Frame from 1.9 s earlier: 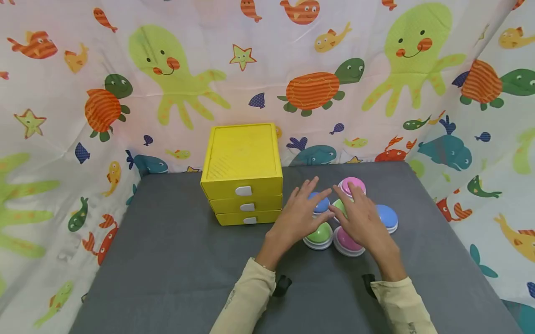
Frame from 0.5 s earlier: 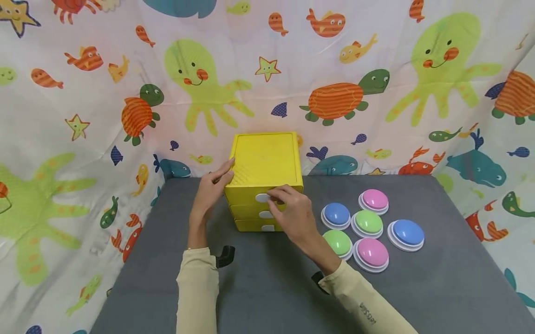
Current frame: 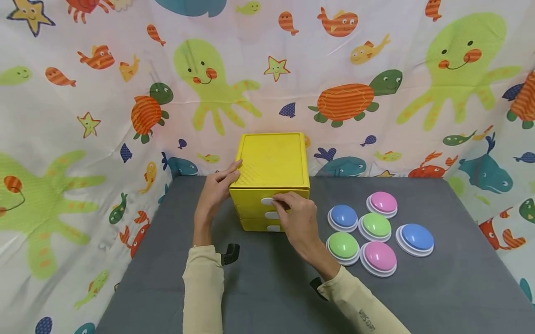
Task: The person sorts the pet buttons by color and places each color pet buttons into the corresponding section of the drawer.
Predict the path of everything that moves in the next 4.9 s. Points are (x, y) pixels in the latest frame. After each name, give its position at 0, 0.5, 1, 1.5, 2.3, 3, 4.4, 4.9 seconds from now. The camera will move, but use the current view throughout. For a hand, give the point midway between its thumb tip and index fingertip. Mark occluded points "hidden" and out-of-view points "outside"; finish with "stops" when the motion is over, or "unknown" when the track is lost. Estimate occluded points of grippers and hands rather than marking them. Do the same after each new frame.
yellow drawer with white handle: (268, 199) (268, 220) (267, 234) stops
blue pet button: (343, 217) (343, 217) (343, 217) (343, 217) (341, 216) (337, 218) (299, 189) (246, 209)
right hand: (274, 200) (273, 224) (271, 241) (281, 245) (339, 218) (335, 216) (294, 188) (243, 209)

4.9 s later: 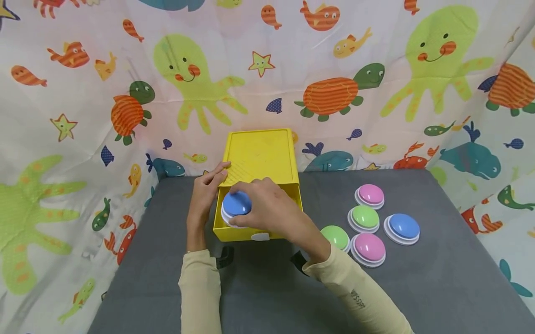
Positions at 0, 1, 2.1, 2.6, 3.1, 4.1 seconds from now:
blue pet button: (402, 227) (402, 227) (402, 227) (402, 227) (404, 228) (403, 215)
right hand: (233, 207) (234, 215) (289, 171) (355, 178) (392, 208) (398, 212)

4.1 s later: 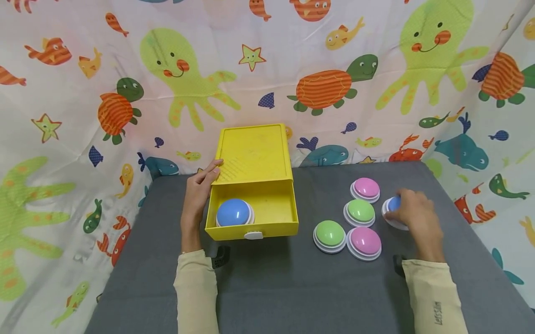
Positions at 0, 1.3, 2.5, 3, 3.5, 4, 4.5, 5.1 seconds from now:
yellow drawer with white handle: (252, 227) (252, 227) (252, 227) (252, 227) (251, 230) (251, 207) (251, 191) (252, 190)
blue pet button: (398, 211) (285, 197) (264, 215) (268, 211) (268, 211) (268, 211) hidden hidden
right hand: (393, 207) (283, 191) (262, 211) (270, 224) (258, 234) (255, 213) (256, 192) (264, 201)

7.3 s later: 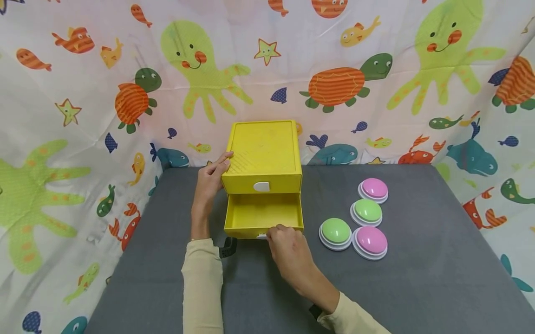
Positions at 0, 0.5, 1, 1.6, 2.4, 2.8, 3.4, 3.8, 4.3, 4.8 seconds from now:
green pet button: (335, 233) (335, 233) (331, 230) (329, 229) (266, 202) (248, 203) (241, 212) (243, 211) stops
right hand: (270, 238) (285, 223) (326, 229) (326, 227) (266, 202) (245, 205) (240, 211) (249, 205) (295, 193) (346, 193)

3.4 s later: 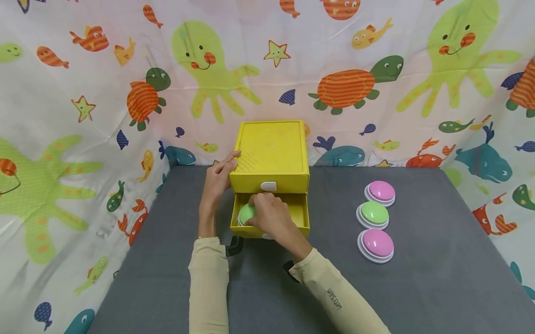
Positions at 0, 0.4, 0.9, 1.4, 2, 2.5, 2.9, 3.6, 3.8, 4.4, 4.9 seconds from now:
green pet button: (373, 214) (373, 214) (373, 214) (373, 214) (369, 214) (368, 214) (366, 207) (340, 207) (325, 210) (291, 210) (283, 213)
right hand: (249, 215) (258, 209) (306, 198) (356, 197) (362, 213) (363, 212) (360, 204) (334, 204) (321, 208) (288, 210) (280, 213)

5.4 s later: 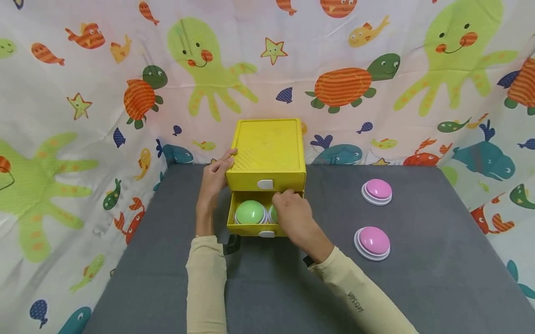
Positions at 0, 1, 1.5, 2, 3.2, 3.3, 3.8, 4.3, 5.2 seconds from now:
yellow drawer with white handle: (267, 230) (266, 230) (265, 230) (266, 217) (266, 199) stops
yellow drawer with white handle: hidden hidden hidden hidden (268, 213) (268, 213) (268, 213) (267, 214) (266, 230)
right hand: (283, 208) (276, 225) (273, 233) (273, 219) (275, 201) (279, 204) (278, 218) (275, 220) (278, 237)

